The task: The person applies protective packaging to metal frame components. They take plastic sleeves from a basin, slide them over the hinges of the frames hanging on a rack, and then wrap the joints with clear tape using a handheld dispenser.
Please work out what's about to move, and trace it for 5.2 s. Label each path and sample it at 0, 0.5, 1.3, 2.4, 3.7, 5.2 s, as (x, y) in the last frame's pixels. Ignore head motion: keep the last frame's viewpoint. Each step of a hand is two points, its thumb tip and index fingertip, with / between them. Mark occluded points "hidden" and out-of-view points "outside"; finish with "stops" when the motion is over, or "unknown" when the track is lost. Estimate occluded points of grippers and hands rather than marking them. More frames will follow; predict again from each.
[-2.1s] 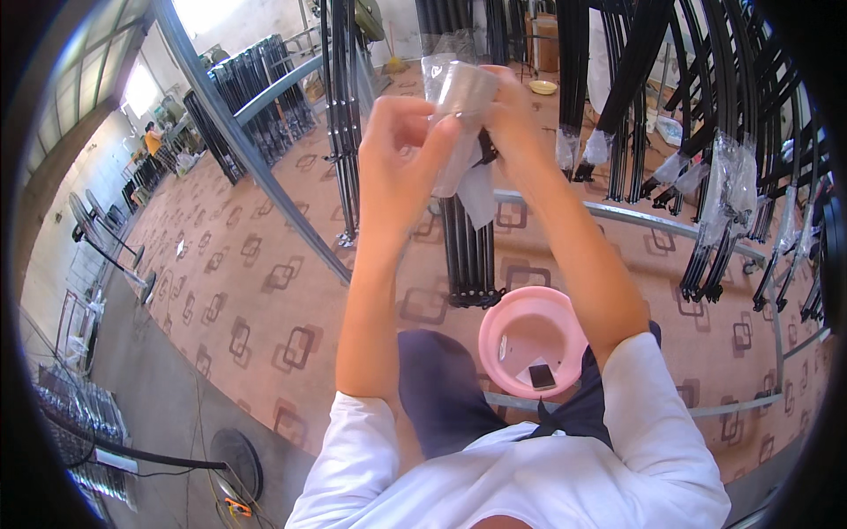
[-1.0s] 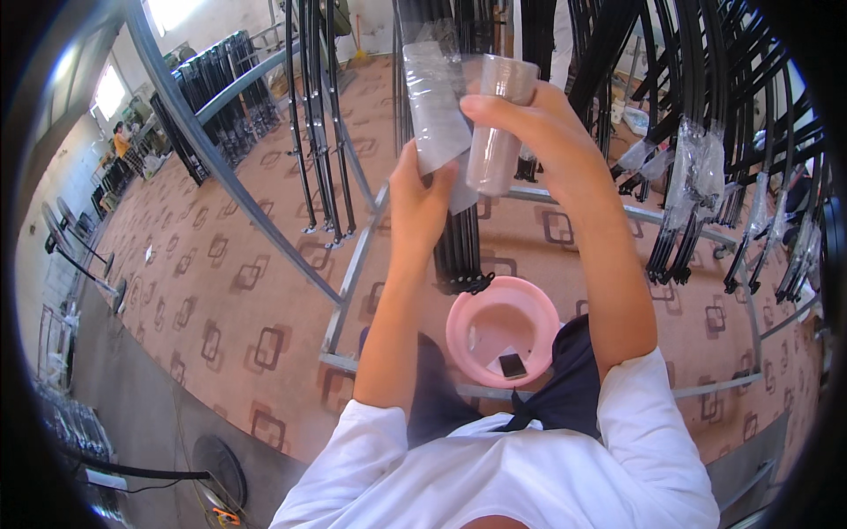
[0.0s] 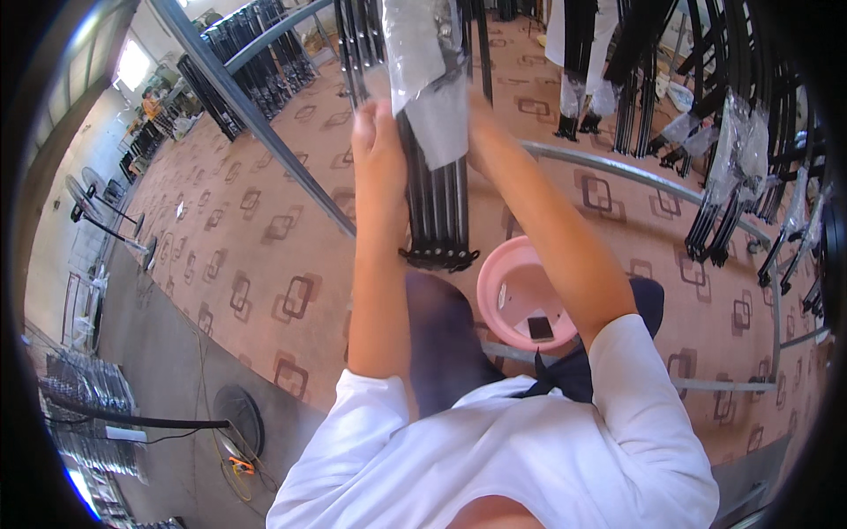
roll of clear wrapping tape: (377, 85) (427, 89) (580, 128) (442, 83) (592, 99) (577, 87)
black frame bundle with taped joints: (426, 66) (426, 66) (426, 66) (426, 66) (547, 43) (488, 55)
left hand: (388, 98)/(393, 96) (420, 110)/(419, 110) (539, 116)/(528, 103) (468, 120)/(423, 92) (555, 155)/(516, 113) (526, 121)/(511, 79)
right hand: (436, 64)/(415, 78) (480, 119)/(478, 106) (569, 127)/(541, 114) (464, 71)/(425, 92) (540, 119)/(552, 110) (558, 107)/(537, 83)

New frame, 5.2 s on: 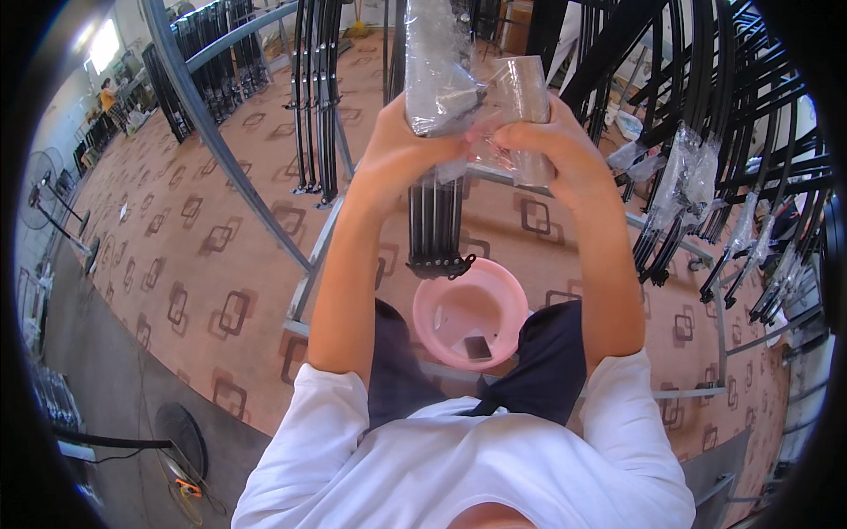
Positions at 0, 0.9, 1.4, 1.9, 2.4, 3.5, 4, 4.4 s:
roll of clear wrapping tape: (527, 119) (549, 109) (535, 134) (497, 193) (478, 304) (444, 312) stops
black frame bundle with taped joints: (439, 79) (456, 78) (402, 78) (441, 124) hidden (410, 62) stops
white translucent plastic sleeve: hidden hidden hidden hidden hidden (458, 354) (441, 347) (425, 337)
black smartphone: (476, 348) (476, 348) (476, 348) (476, 348) (476, 348) (476, 348) (458, 346) (458, 344)
left hand: (469, 147)/(459, 105) (486, 96)/(474, 99) (424, 92)/(385, 79) (432, 197)/(423, 166) (464, 277)/(469, 258) (457, 273)/(466, 257) (444, 269)/(447, 254) (420, 255)/(415, 253)
right hand: (503, 135)/(485, 111) (583, 86)/(561, 89) (518, 128)/(501, 109) (496, 182)/(471, 160) (480, 293)/(482, 296) (447, 360)/(448, 364) (443, 343)/(438, 354) (444, 335)/(442, 333)

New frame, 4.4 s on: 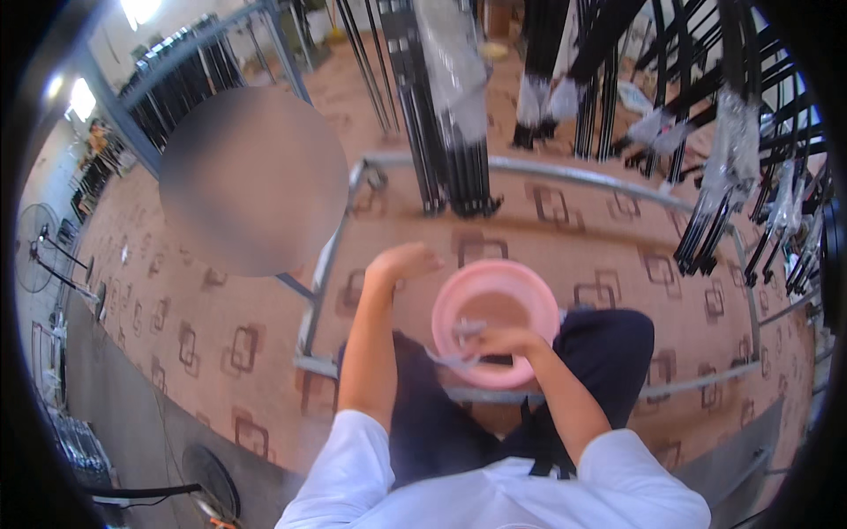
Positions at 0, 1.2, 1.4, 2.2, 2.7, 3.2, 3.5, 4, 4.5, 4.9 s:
black frame bundle with riveted hinges: (408, 60) (383, 66) (391, 65) (366, 62) (352, 63) (345, 57) (348, 58) (359, 58) (352, 62) (343, 62)
white translucent plastic sleeve: (450, 358) (383, 151) (405, 143) (422, 120) (439, 139) (364, 151) (360, 153) (353, 143) (349, 139) (343, 150)
left hand: (434, 265)/(428, 263) (342, 44)/(382, 47) (370, 57)/(386, 50) (349, 92)/(365, 87) (351, 116)/(369, 87) (301, 114)/(340, 95) (303, 119)/(316, 94) (301, 98)/(319, 76) (291, 95)/(297, 76) (306, 109)/(292, 73)
right hand: (472, 354)/(468, 351) (344, 74)/(392, 47) (357, 53)/(402, 39) (354, 47)/(363, 37) (435, 108)/(427, 108) (381, 105)/(376, 104) (373, 97)/(368, 98) (380, 86)/(372, 81) (373, 82)/(361, 76) (348, 97)/(336, 69)

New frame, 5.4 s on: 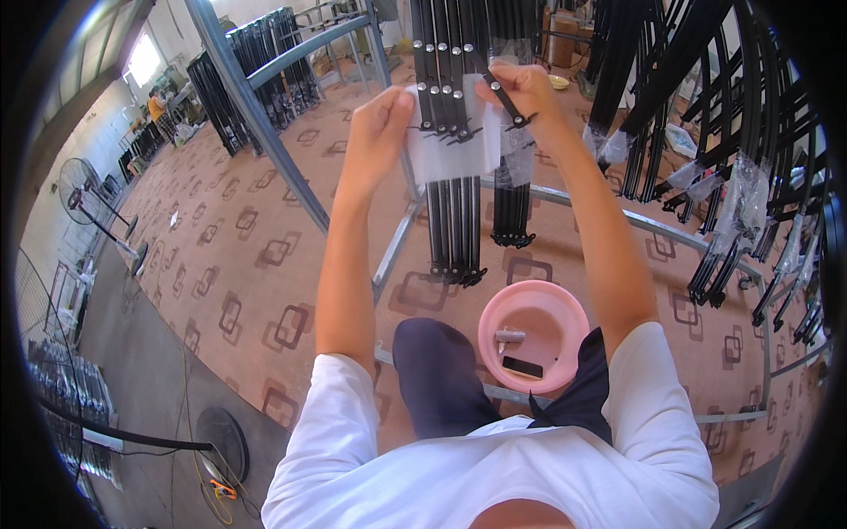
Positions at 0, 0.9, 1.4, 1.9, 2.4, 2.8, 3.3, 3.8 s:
black frame bundle with riveted hinges: (447, 90) (457, 91) (461, 93) (443, 75) (406, 83) (388, 90) (430, 93) (436, 84)
white translucent plastic sleeve: (451, 139) (460, 118) (477, 121) (452, 121) (432, 122) (413, 123) (470, 118) (478, 124)
left hand: (408, 98)/(415, 110) (426, 59)/(440, 65) (435, 69)/(456, 70) (449, 70)/(456, 58) (407, 56)/(417, 58) (396, 55)/(400, 55) (442, 58)/(445, 61) (424, 56)/(428, 53)
right hand: (477, 93)/(479, 95) (482, 69)/(471, 70) (492, 68)/(484, 66) (465, 67)/(467, 66) (448, 61)/(450, 63) (425, 57)/(438, 57) (461, 60)/(467, 55) (470, 58)/(465, 56)

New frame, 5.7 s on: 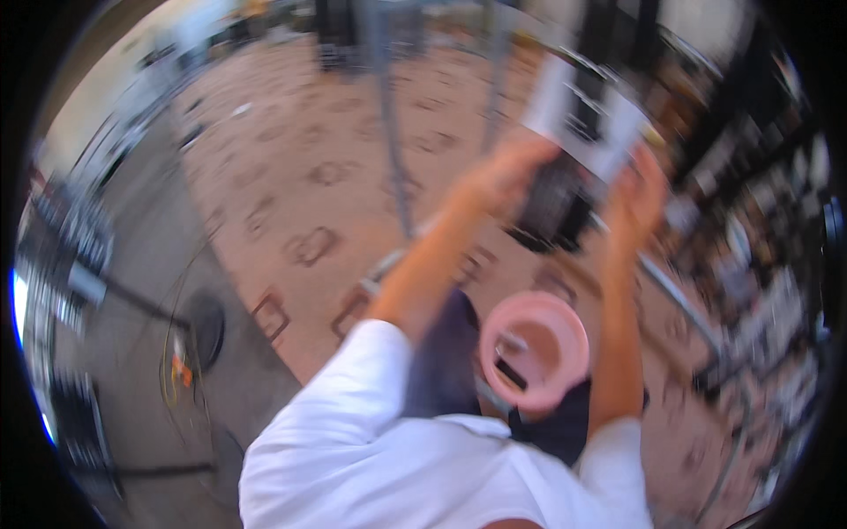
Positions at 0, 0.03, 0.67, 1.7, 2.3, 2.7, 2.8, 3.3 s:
left hand: (555, 144)/(572, 154) (560, 154)/(576, 161) (514, 215)/(528, 204) (526, 375)/(529, 374) (525, 341)/(528, 344) (565, 333)/(566, 333) (567, 349)/(569, 348) (494, 419)/(509, 397)
right hand: (626, 177)/(639, 159) (635, 184)/(645, 169) (560, 279)/(564, 263) (508, 381)/(507, 378) (567, 371)/(562, 363) (608, 386)/(607, 375) (597, 381)/(596, 369) (611, 381)/(603, 371)

